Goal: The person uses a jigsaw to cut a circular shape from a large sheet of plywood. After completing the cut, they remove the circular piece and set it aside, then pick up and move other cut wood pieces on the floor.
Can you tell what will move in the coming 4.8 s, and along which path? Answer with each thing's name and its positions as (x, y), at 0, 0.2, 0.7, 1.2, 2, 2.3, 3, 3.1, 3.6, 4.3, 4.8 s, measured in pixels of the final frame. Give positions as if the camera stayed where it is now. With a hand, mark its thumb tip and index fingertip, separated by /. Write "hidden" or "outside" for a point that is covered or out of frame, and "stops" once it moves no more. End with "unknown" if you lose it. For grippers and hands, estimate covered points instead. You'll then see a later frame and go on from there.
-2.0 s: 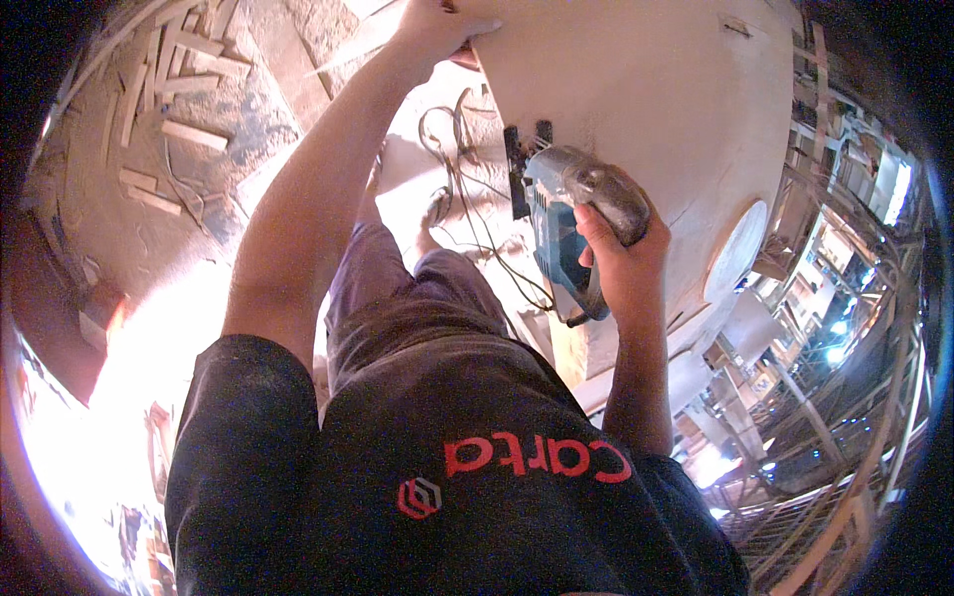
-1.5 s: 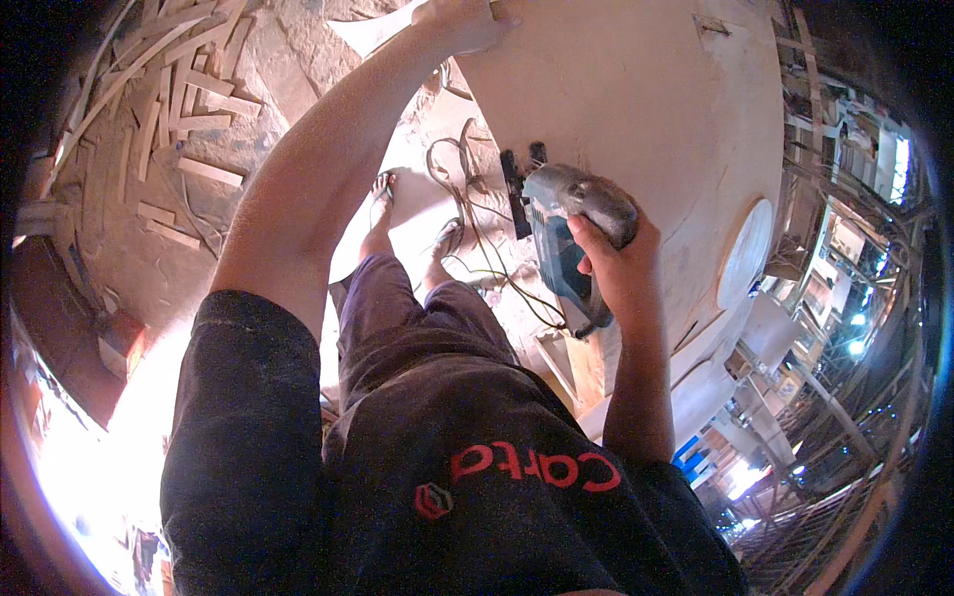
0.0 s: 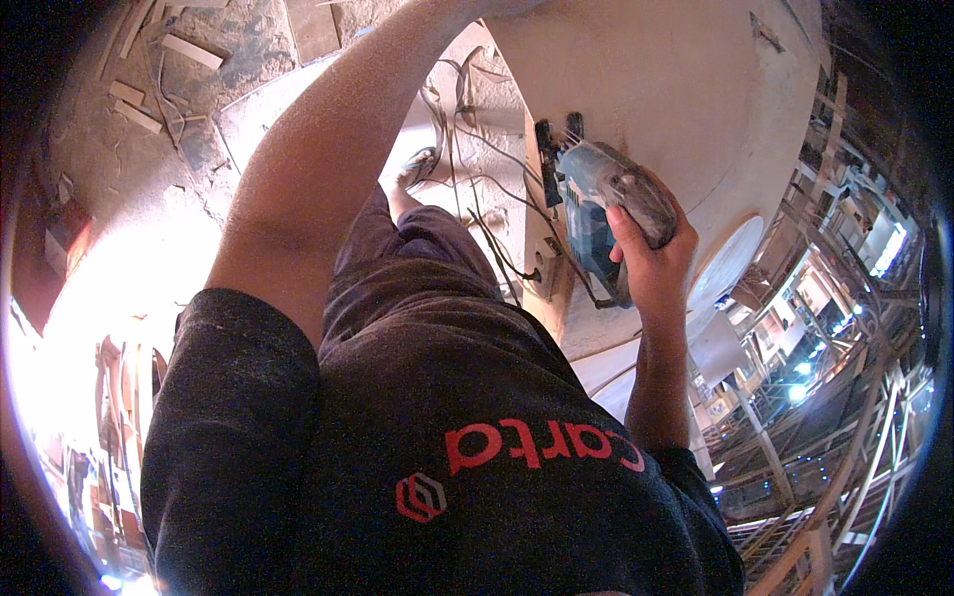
blue and grey jigsaw: (605, 209) (604, 206) (604, 203) (603, 197) (602, 191) (602, 187) (603, 179) (603, 179) (605, 170) (605, 165) (603, 158)
large plywood sheet: (671, 104) (671, 104) (670, 98) (668, 91) (668, 87) (667, 84) (669, 75) (668, 75) (667, 68) (668, 62) (667, 58)
right hand: (611, 209)/(630, 173) (611, 208)/(630, 175) (612, 202)/(631, 172) (612, 197)/(631, 165) (616, 186)/(633, 159) (615, 184)/(632, 157) (618, 173)/(635, 149) (619, 174)/(636, 149) (627, 162)/(634, 147) (626, 158)/(642, 135) (625, 151)/(645, 129)

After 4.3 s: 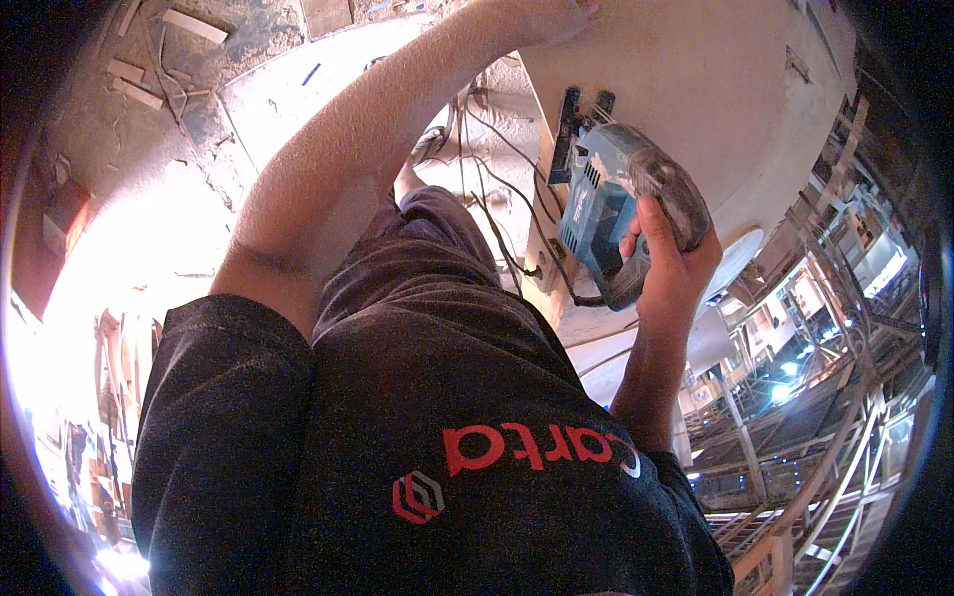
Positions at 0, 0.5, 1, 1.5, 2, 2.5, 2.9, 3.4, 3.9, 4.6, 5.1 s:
blue and grey jigsaw: (617, 200) (617, 193) (615, 190) (617, 185) (615, 177) (613, 232) (612, 239) (614, 236) (615, 233) (619, 228) (620, 223)
large plywood sheet: (695, 97) (695, 92) (696, 88) (698, 84) (697, 88) (696, 129) (687, 132) (690, 132) (690, 128) stops
left hand: (588, 1)/outside (589, 3)/(553, 1) (586, 7)/(554, 6) (587, 9)/(554, 7) (586, 5)/(553, 3) (550, 87)/(521, 80) (544, 88)/(516, 90) stops
right hand: (638, 199)/(657, 172) (639, 194)/(661, 167) (641, 190)/(658, 168) (645, 185)/(663, 163) (645, 168)/(655, 156) (628, 241)/(648, 207) (624, 245)/(647, 211) (626, 244)/(649, 209) (628, 242)/(650, 206) (630, 235)/(653, 200) (633, 231)/(653, 197)

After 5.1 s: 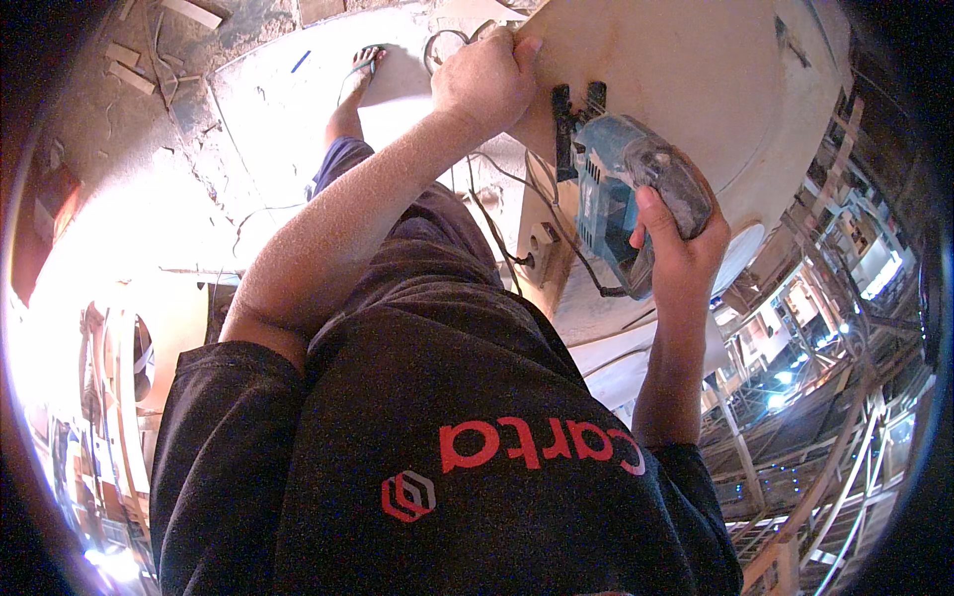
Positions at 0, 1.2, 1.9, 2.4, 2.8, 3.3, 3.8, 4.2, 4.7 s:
blue and grey jigsaw: (625, 186) (626, 169) (627, 168) (629, 150) (630, 141) (631, 134) (633, 123) (633, 116) (635, 108)
large plywood sheet: (698, 85) (698, 70) (702, 67) (704, 56) (704, 51) (705, 46) (705, 42) stops
right hand: (641, 192)/(660, 159) (649, 167)/(666, 144) (655, 166)/(667, 148) (658, 148)/(669, 132) (666, 135)/(666, 147) (671, 127)/(670, 139) (674, 119)/(673, 130) (677, 109)/(675, 124) (680, 101)/(678, 117)

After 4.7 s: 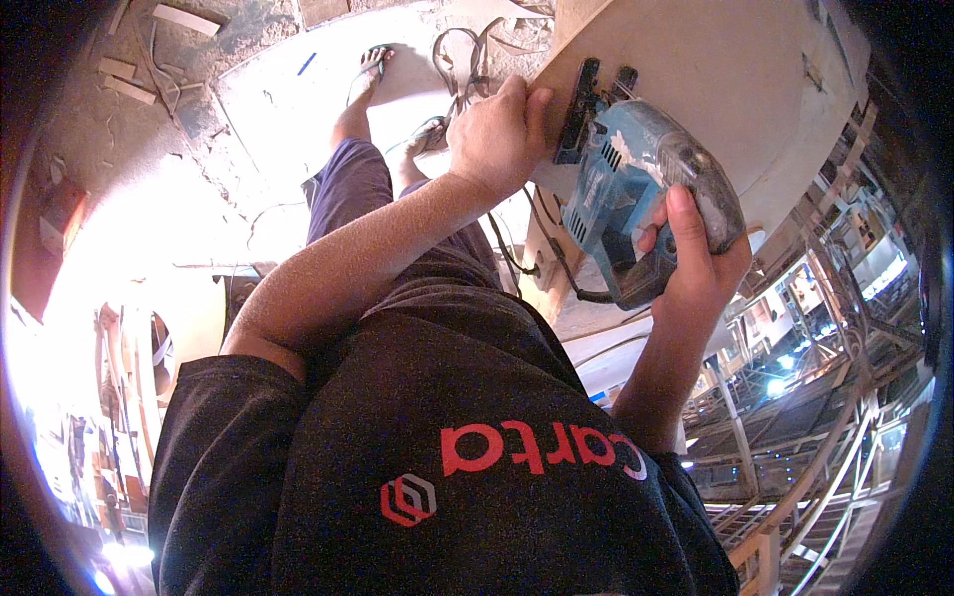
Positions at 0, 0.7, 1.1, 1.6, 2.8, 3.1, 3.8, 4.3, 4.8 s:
blue and grey jigsaw: (635, 183) (639, 176) (627, 199) (616, 233) (615, 229) (615, 228) (619, 221) (623, 213) (625, 206)
large plywood sheet: (720, 88) (726, 84) (721, 95) (705, 118) (701, 119) (702, 122) (703, 121) (708, 116) (711, 107)
left hand: (544, 94)/(519, 108) (560, 65)/(529, 75) (548, 87)/(528, 97) (534, 174)/(524, 155) (530, 196)/(524, 172) stops
right hand: (677, 184)/(674, 191) (674, 164)/(676, 151) (648, 197)/(659, 168) (629, 248)/(656, 203) (637, 245)/(662, 202) (637, 240)/(663, 201) (646, 229)/(667, 194) (645, 223)/(673, 187) (653, 216)/(680, 180)

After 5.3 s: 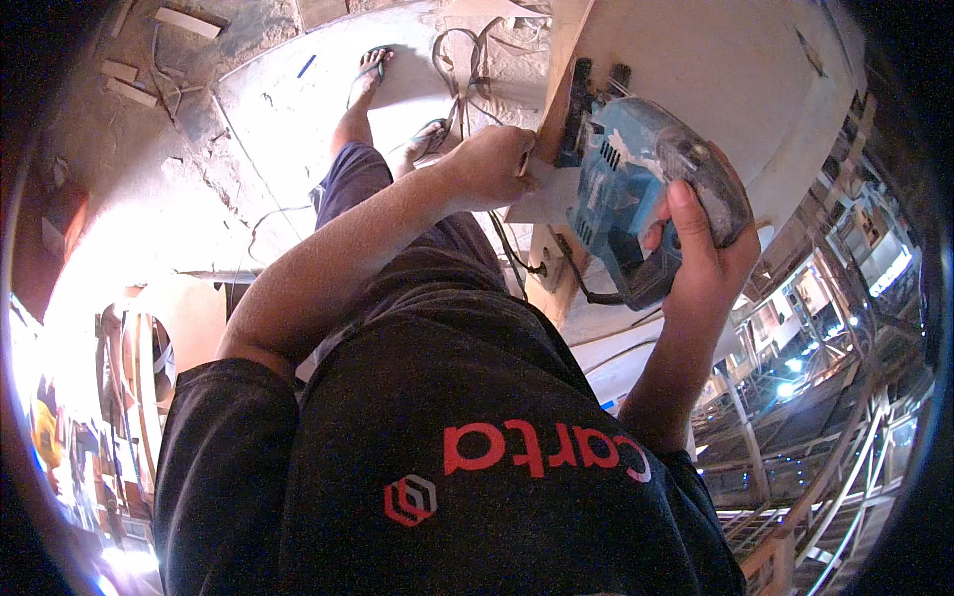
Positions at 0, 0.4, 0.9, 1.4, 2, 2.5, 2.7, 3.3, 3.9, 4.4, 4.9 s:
blue and grey jigsaw: (638, 180) (641, 173) (643, 165) (646, 158) (654, 156) (643, 209) (644, 204) (643, 201) (647, 194) (651, 188) (643, 189)
large plywood sheet: (720, 88) (723, 84) (725, 78) (724, 77) (720, 77) (711, 111) (711, 106) (709, 105) (709, 103) (710, 103) (738, 95)
left hand: (534, 187)/(526, 163) (528, 186)/(518, 168) (528, 191)/(519, 173) (528, 195)/(519, 177) (531, 195)/(520, 179) (553, 222)/(535, 214) (554, 224)/(535, 217) (546, 232)/(530, 226) (548, 233)/(529, 225) (547, 234)/(531, 225) (512, 73)/(511, 71)
right hand: (675, 181)/(694, 150) (674, 178)/(696, 146) (682, 171)/(700, 138) (675, 165)/(704, 135) (682, 152)/(704, 122) (664, 218)/(690, 175) (663, 218)/(692, 175) (666, 218)/(695, 178) (677, 205)/(699, 170) (675, 200)/(703, 164) (663, 190)/(687, 157)

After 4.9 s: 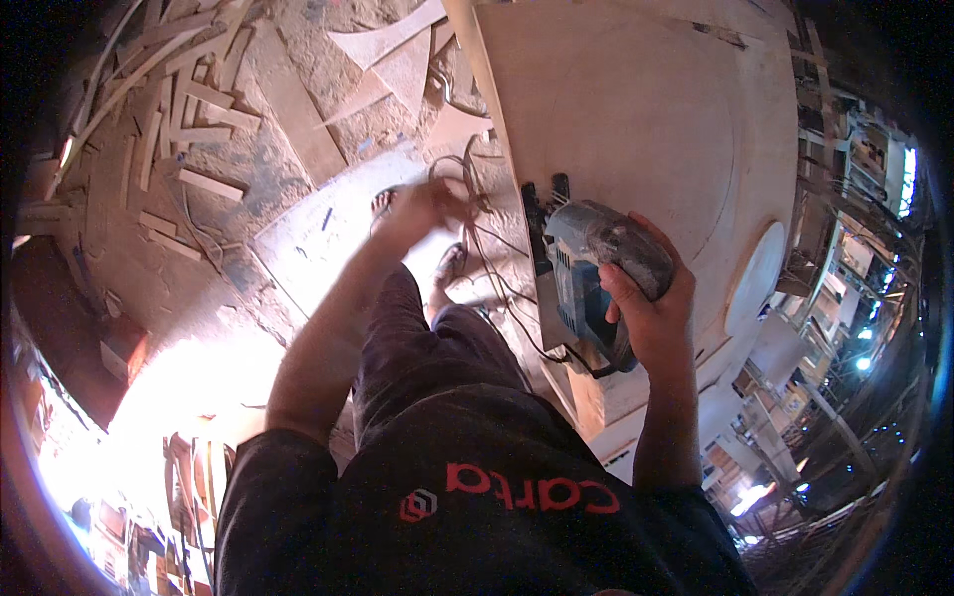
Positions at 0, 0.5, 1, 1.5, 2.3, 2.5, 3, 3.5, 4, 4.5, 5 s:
blue and grey jigsaw: (593, 270) (593, 291) (600, 313) (599, 311) (598, 310) (598, 309) (597, 306) (595, 301) (594, 298) (593, 294) (591, 290)
large plywood sheet: (644, 142) (651, 176) (641, 196) (638, 189) (637, 189) (636, 188) (635, 185) (633, 180) (633, 176) (632, 172) (629, 167)
left hand: (477, 204)/(480, 199) (498, 43)/(490, 42) (517, 68)/(486, 48) (544, 71)/(508, 24) (554, 71)/(514, 30) (551, 71)/(513, 29) (550, 72)/(509, 37) (550, 73)/(511, 41) (549, 72)/(510, 45) (547, 73)/(506, 59) (548, 75)/(506, 56)
right hand: (606, 265)/(627, 222) (602, 291)/(619, 246) (612, 317)/(630, 267) (612, 315)/(631, 270) (611, 308)/(629, 269) (611, 305)/(629, 265) (610, 300)/(626, 262) (607, 299)/(626, 259) (611, 293)/(626, 252) (608, 290)/(626, 248) (611, 281)/(629, 242)

